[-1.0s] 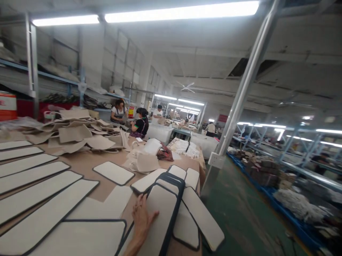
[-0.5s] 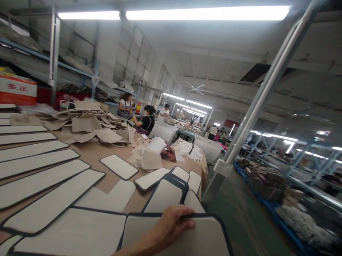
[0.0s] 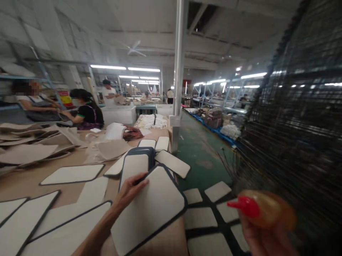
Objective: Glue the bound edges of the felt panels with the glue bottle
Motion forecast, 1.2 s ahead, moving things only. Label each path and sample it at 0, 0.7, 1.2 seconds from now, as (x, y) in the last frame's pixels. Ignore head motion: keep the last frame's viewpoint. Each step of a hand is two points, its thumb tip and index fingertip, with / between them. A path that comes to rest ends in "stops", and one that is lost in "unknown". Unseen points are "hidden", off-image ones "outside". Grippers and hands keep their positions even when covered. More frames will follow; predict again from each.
white felt panel with dark bound edge: (149, 210) (187, 251) (156, 240)
amber glue bottle with red nozzle: hidden (320, 241) outside
left hand: (150, 181)/(151, 176) (201, 222)/(198, 226) (186, 240)/(198, 245)

